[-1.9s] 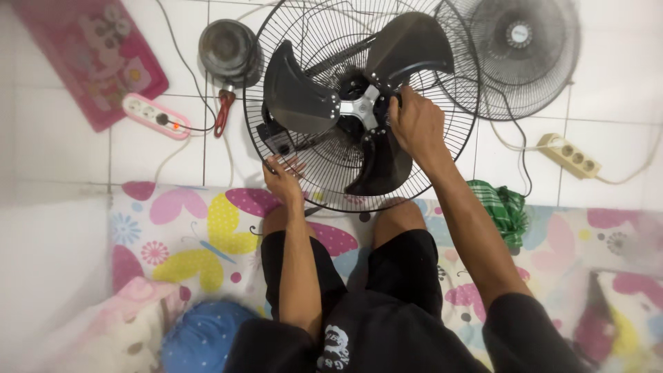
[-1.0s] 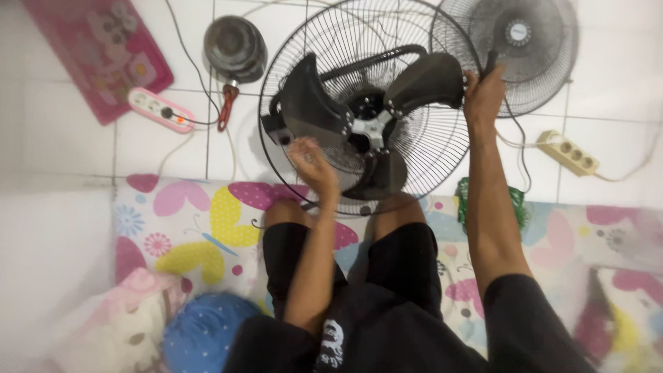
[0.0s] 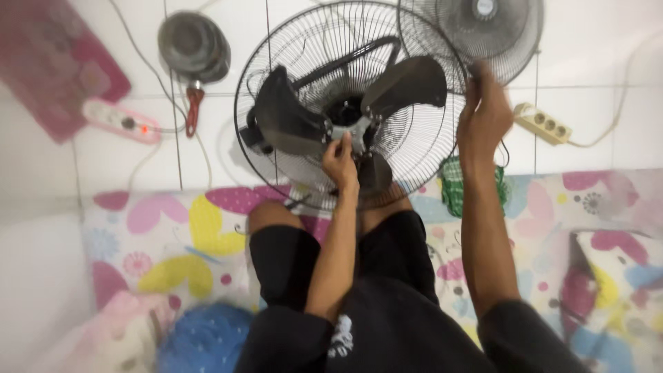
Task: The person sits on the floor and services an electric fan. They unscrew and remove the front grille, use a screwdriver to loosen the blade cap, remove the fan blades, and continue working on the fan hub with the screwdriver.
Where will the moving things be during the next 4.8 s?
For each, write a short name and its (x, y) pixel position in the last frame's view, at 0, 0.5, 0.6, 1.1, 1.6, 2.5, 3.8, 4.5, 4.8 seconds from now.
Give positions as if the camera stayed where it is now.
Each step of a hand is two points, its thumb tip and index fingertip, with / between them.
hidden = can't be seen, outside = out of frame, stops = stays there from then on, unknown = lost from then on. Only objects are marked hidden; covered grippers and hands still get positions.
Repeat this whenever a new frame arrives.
black screwdriver: (476, 75) (364, 120) (362, 121) (357, 117) (356, 111) (355, 111) (354, 105) (360, 111) (355, 107)
left hand: (347, 125)/(349, 135) (353, 127)/(356, 133) (354, 127)/(357, 131) (354, 127)/(355, 129) stops
right hand: (465, 85)/(471, 65) (365, 136)/(374, 142) (360, 134)/(370, 142) (354, 122)/(363, 130) (358, 133)/(361, 126) (350, 104)/(343, 116) (336, 125)/(346, 126) (360, 105)/(352, 111) (351, 101)/(342, 108)

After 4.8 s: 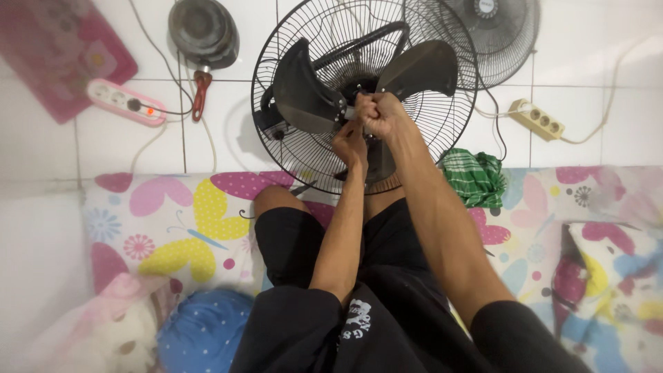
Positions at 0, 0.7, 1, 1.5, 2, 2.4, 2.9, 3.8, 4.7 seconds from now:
black electric fan with wire rear guard: (365, 93) (367, 92) (372, 97) (380, 120) (384, 123) (380, 114) (372, 94) stops
black three-blade fan propeller: (359, 114) (360, 117) (366, 123) (372, 151) (375, 155) (373, 142) (369, 117) (368, 110) (369, 110)
black screwdriver: (362, 94) (365, 92) (367, 107) (374, 122) (376, 136) (375, 123) (379, 103) (370, 92) hidden
left hand: (359, 114)/(357, 114) (363, 112)/(367, 117) (361, 127)/(365, 127) (370, 158)/(371, 160) (376, 156)/(379, 162) (371, 150)/(372, 154) (369, 113)/(369, 119) stops
right hand: (359, 88)/(350, 95) (357, 91)/(369, 98) (371, 108)/(359, 110) (389, 136)/(368, 127) (386, 147)/(374, 150) (376, 145)/(385, 136) (369, 118)/(379, 119) (367, 99)/(377, 96) (370, 105)/(375, 96)

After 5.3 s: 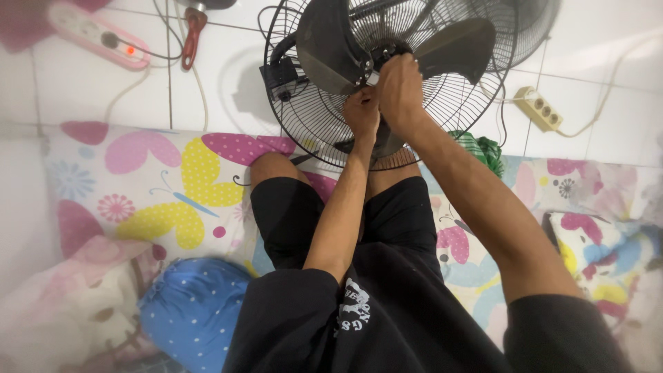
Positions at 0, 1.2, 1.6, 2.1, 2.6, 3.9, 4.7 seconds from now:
black electric fan with wire rear guard: (390, 58) (369, 62) (373, 65) (391, 57) (395, 57) (377, 58) (380, 63)
black three-blade fan propeller: (381, 80) (360, 84) (363, 88) (386, 84) (391, 86) (369, 84) (371, 85)
left hand: (378, 84)/(377, 83) (354, 88)/(354, 93) (361, 91)/(360, 88) (387, 83)/(386, 90) (390, 81)/(387, 90) (367, 89)/(366, 89) (367, 93)/(369, 90)
right hand: (389, 75)/(398, 66) (357, 87)/(365, 83) (367, 77)/(377, 63) (400, 76)/(405, 66) (405, 70)/(414, 65) (377, 76)/(384, 65) (374, 77)/(382, 77)

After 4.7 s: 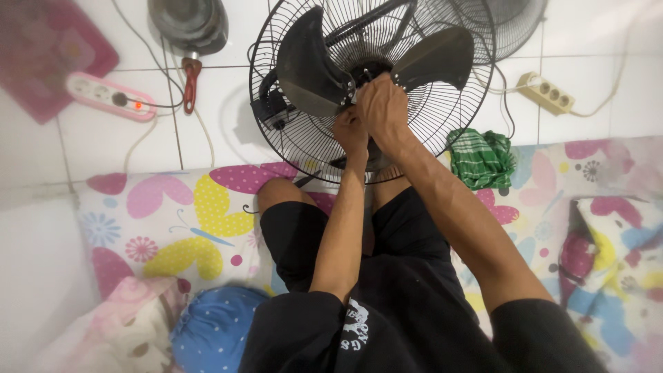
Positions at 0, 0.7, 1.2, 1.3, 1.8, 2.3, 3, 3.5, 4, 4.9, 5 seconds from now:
left hand: (362, 106)/(364, 102) (367, 102)/(367, 103) (367, 104)/(366, 103) (367, 106)/(367, 104) (369, 101)/(370, 104) (369, 100)/(370, 104) (378, 82)/(384, 71) (346, 75)/(346, 72) (355, 71)/(373, 66) (356, 68)/(362, 73) (356, 69)/(360, 73)
right hand: (366, 90)/(373, 89) (371, 90)/(389, 72) (372, 87)/(379, 71) (371, 92)/(383, 75) (375, 99)/(389, 77) (372, 96)/(384, 92) (377, 96)/(384, 82) (368, 93)/(382, 88) (375, 97)/(382, 93) (372, 96)/(378, 86) (371, 94)/(379, 82)

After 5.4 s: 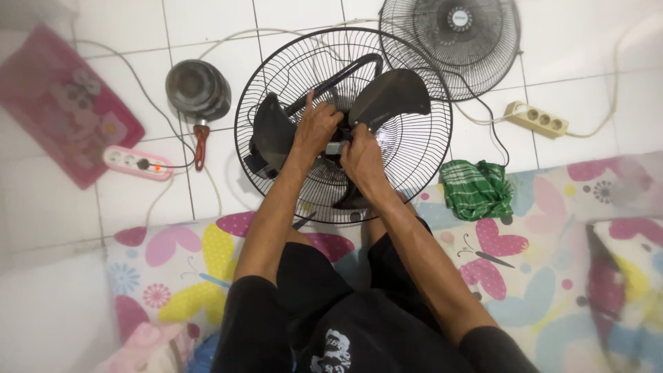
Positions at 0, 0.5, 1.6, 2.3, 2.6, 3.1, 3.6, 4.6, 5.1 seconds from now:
black screwdriver: (348, 130) (344, 126) (345, 129) (358, 119) (388, 95) (418, 142) (449, 142) (459, 155) (464, 151)
small silver screw: hidden hidden hidden (316, 102) (351, 84) (376, 139) (394, 124) (436, 168) (437, 166)
left hand: (337, 120)/(340, 119) (335, 114)/(336, 110) (327, 112)/(333, 111) (330, 92)/(328, 85) (349, 87)/(347, 78) (387, 148)/(375, 140) (408, 140)/(402, 126) (450, 166)/(443, 155) (448, 167)/(446, 151)
right hand: (348, 141)/(354, 133) (345, 135)/(343, 124) (332, 128)/(335, 140) (345, 117)/(350, 121) (364, 91)/(361, 84) (408, 167)/(397, 144) (403, 141)/(409, 121) (442, 149)/(442, 150) (450, 143)/(449, 145)

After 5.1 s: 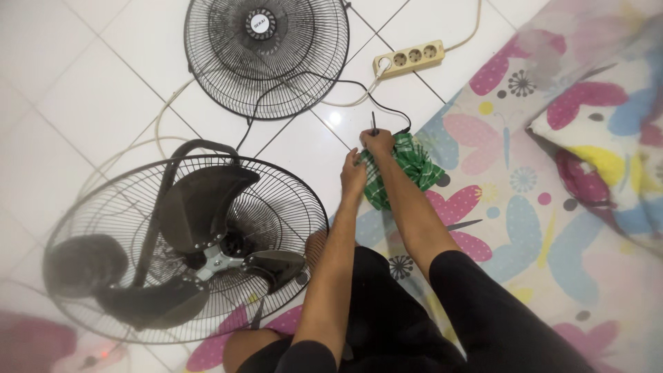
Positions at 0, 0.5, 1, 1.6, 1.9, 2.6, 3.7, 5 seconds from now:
black screwdriver: (374, 126) (372, 122) (298, 161) (274, 187) (268, 207) (238, 210) (241, 199) (242, 217)
small silver screw: (358, 157) (354, 138) hidden hidden hidden hidden hidden hidden
left hand: (365, 156)/(356, 140) (379, 191)/(376, 176) (242, 272)/(243, 265) (253, 227)/(208, 228) (238, 220)/(190, 231) (228, 210)/(185, 219) stops
right hand: (356, 128)/(357, 130) (357, 121)/(358, 127) (295, 174)/(290, 172) (264, 195)/(268, 179) (273, 214)/(278, 207) (232, 211)/(246, 208) (232, 195)/(247, 195) (239, 208)/(249, 202)

